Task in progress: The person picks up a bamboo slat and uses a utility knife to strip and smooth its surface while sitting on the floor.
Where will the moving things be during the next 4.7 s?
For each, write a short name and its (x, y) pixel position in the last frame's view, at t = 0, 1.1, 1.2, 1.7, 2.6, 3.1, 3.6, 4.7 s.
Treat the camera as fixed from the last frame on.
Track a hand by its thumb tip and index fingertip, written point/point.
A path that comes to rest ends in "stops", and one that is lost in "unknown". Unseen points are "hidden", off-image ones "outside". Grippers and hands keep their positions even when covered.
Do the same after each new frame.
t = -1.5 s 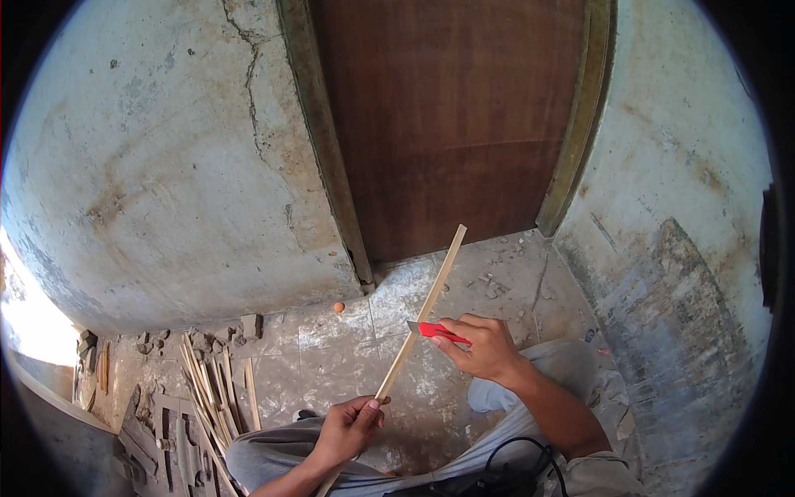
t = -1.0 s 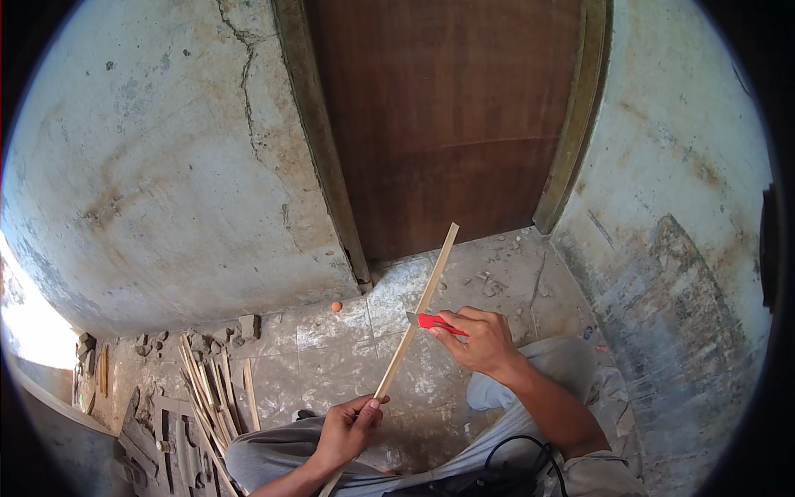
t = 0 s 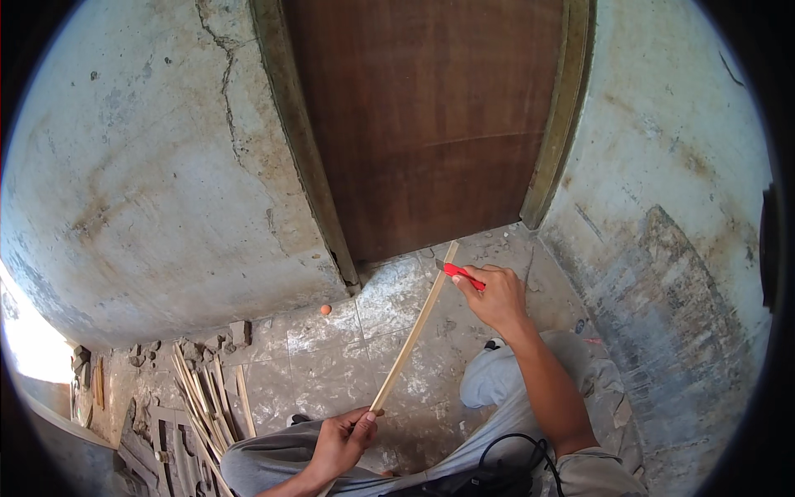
red utility knife: (460, 273) (454, 287) (455, 288) (467, 268) (479, 250) (470, 262) (465, 267) (487, 258)
left hand: (374, 415)/(384, 417) (365, 410)/(375, 406) (365, 410)/(374, 404) (367, 413)/(376, 403) (365, 415)/(375, 409) (364, 409)/(374, 403) (366, 414)/(375, 407) (365, 414)/(377, 414)
right hand: (460, 280)/(466, 272) (453, 294)/(455, 282) (454, 292)/(456, 281) (465, 273)/(468, 264) (473, 259)/(479, 256) (473, 262)/(473, 257) (463, 270)/(468, 262) (484, 260)/(487, 255)

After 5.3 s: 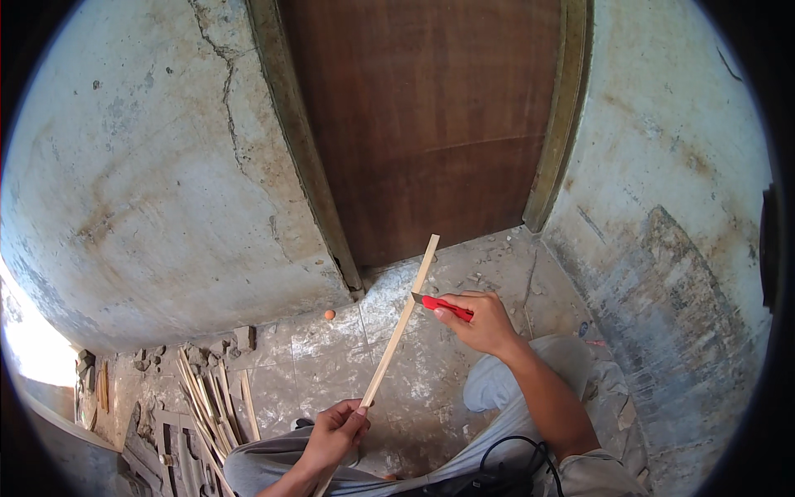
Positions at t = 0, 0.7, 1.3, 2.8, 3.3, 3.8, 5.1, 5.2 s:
long bamboo slat: (385, 359) (384, 360) (382, 361) (405, 363) (411, 369) (407, 364) (389, 366) (392, 366)
red utility knife: (441, 306) (420, 337) (420, 328) (462, 287) (477, 273) (484, 273) (423, 332) (428, 324)
left hand: (364, 409)/(375, 409) (366, 408)/(376, 408) (367, 410)/(377, 410) (379, 422)/(391, 420) (385, 428)/(393, 423) (378, 425)/(388, 424) (373, 415)/(379, 411) (374, 418)/(379, 412)
right hand: (441, 311)/(442, 303) (420, 346)/(423, 332) (422, 336)/(426, 320) (460, 290)/(463, 281) (474, 277)/(477, 268) (480, 276)/(485, 265) (422, 342)/(427, 325) (426, 335)/(432, 318)

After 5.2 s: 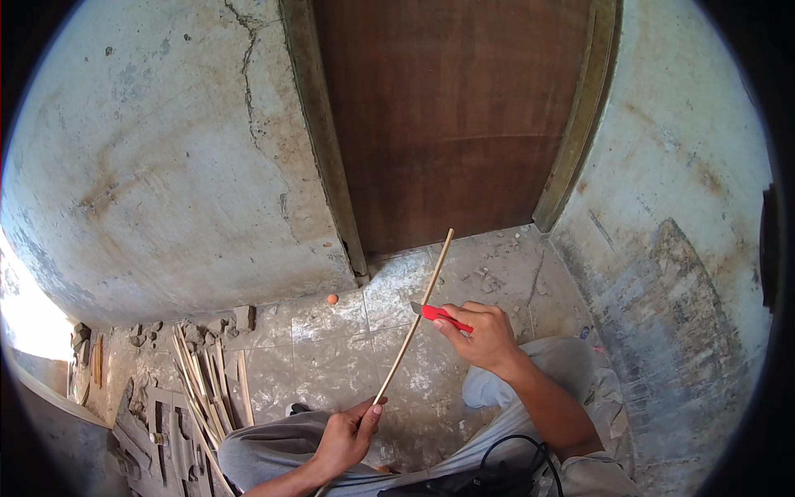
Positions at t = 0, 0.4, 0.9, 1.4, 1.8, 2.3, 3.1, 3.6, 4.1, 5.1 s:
red utility knife: (441, 316) (468, 291) (441, 322) (441, 317) (437, 314) (433, 309) (467, 296) (445, 312) (438, 302) (440, 295)
left hand: (379, 409)/(383, 403) (385, 417)/(383, 407) (377, 410)/(381, 404) (378, 405)/(385, 403) (377, 406)/(386, 406) (375, 408)/(385, 407) (378, 411)/(386, 406) (376, 412)/(385, 407) (371, 416)/(379, 415) (367, 416)/(377, 419)
right hand: (439, 327)/(446, 310) (465, 298)/(471, 286) (442, 330)/(444, 316) (440, 327)/(445, 310) (436, 323)/(442, 306) (434, 317)/(440, 302) (464, 300)/(470, 287) (443, 319)/(447, 303) (438, 311)/(444, 296) (440, 302)/(447, 290)

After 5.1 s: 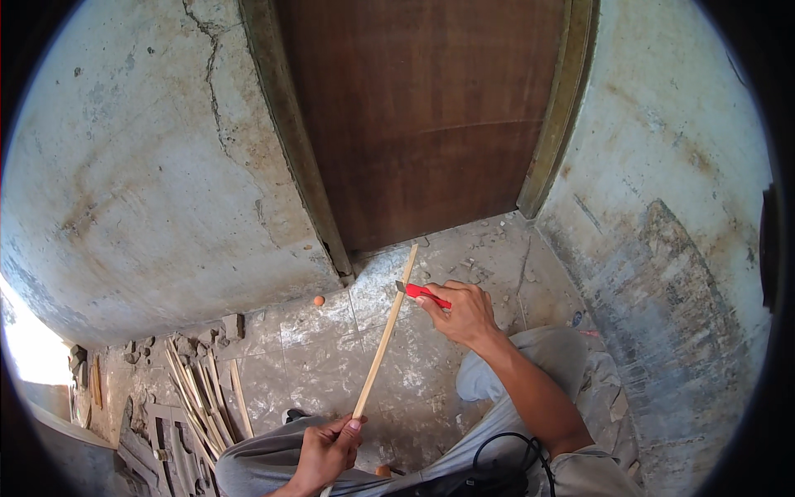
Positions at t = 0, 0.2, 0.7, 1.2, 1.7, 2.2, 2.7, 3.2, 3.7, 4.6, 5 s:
long bamboo slat: (376, 363) (381, 366) (396, 365) (398, 357) (397, 358) (394, 362) (383, 359) (395, 364) (387, 362) (379, 359) (380, 358)
red utility knife: (422, 293) (435, 280) (466, 263) (488, 253) (473, 266) (472, 260) (477, 262) (459, 279) (438, 306) (406, 343) (411, 334)
left hand: (357, 421)/(367, 423) (360, 425)/(370, 426) (366, 425)/(377, 422) (365, 423)/(370, 414) (364, 422)/(369, 413) (363, 422)/(371, 418) (359, 414)/(362, 412) (369, 420)/(372, 420) (359, 413)/(371, 412) stops
right hand: (423, 301)/(429, 288) (435, 287)/(442, 277) (465, 268)/(469, 265) (484, 256)/(489, 256) (468, 272)/(473, 264) (469, 264)/(479, 256) (473, 262)/(479, 259) (456, 282)/(461, 279) (432, 314)/(438, 305) (403, 354)/(409, 337) (407, 344)/(416, 327)

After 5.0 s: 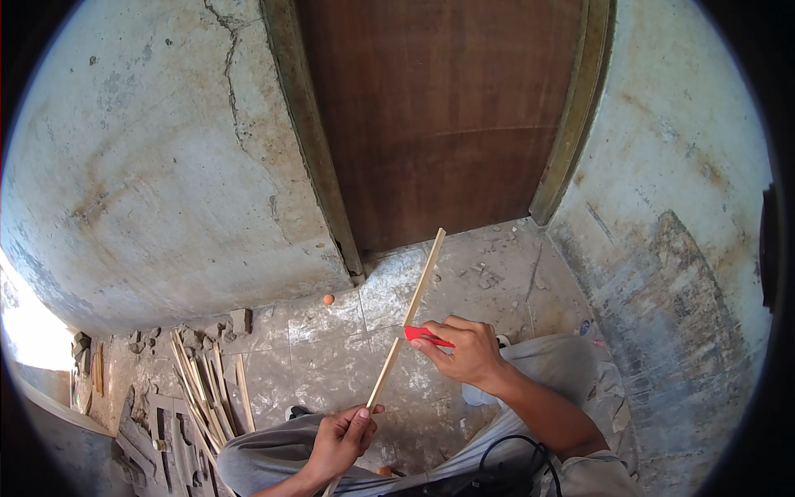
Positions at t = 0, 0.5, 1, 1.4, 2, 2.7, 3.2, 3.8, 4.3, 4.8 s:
long bamboo slat: (390, 359) (391, 360) (393, 360) (390, 362) (395, 364) (407, 371) (394, 357) (406, 363) (425, 352) (390, 336)
red utility knife: (422, 335) (426, 328) (426, 326) (422, 327) (436, 302) (473, 267) (459, 283) (445, 320) (478, 292) (409, 352)
left hand: (367, 412)/(383, 412) (368, 414)/(384, 415) (368, 416)/(384, 417) (368, 418)/(386, 420) (370, 423)/(386, 427) (375, 428)/(391, 437) (366, 414)/(385, 416) (379, 404)/(393, 404) (387, 432)/(390, 432) (363, 392)/(377, 399)
right hand: (418, 346)/(427, 329) (422, 337)/(432, 323) (423, 334)/(431, 320) (419, 334)/(427, 321) (432, 308)/(445, 298) (468, 270)/(477, 269) (461, 289)/(457, 293) (414, 334)/(417, 343) (448, 295)/(449, 303) (411, 353)/(415, 333)

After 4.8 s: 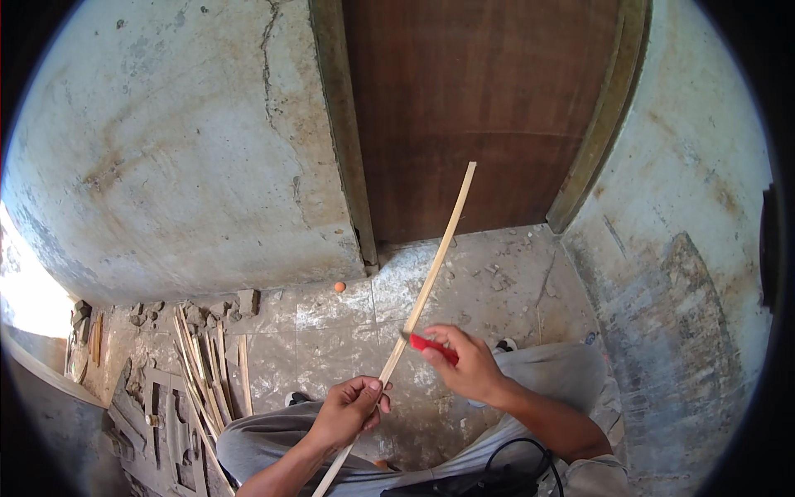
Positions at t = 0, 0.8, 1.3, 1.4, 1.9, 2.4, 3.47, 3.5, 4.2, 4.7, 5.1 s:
long bamboo slat: (409, 328) (403, 329) (400, 326) (400, 326) (404, 325) (411, 329) (440, 324) (440, 325) (448, 332) (452, 334) (463, 341)
red utility knife: (427, 347) (411, 362) (410, 359) (410, 358) (416, 346) (433, 330) (488, 280) (488, 281) (515, 259) (529, 251) (548, 245)
left hand: (376, 383)/(389, 391) (376, 382)/(391, 389) (374, 386)/(390, 392) (374, 387)/(389, 392) (376, 392)/(391, 397) (377, 400)/(392, 405) (382, 413)/(395, 425) (382, 414)/(394, 425) (382, 419)/(393, 430) (381, 420)/(390, 431) (385, 427)/(395, 438)
right hand: (429, 347)/(434, 328) (415, 371)/(420, 354) (413, 368)/(418, 352) (413, 367)/(419, 351) (421, 354)/(426, 339) (435, 338)/(442, 323) (487, 285)/(494, 277) (488, 285)/(495, 276) (514, 260)/(521, 257) (528, 251)/(535, 249) (548, 245)/(553, 244)

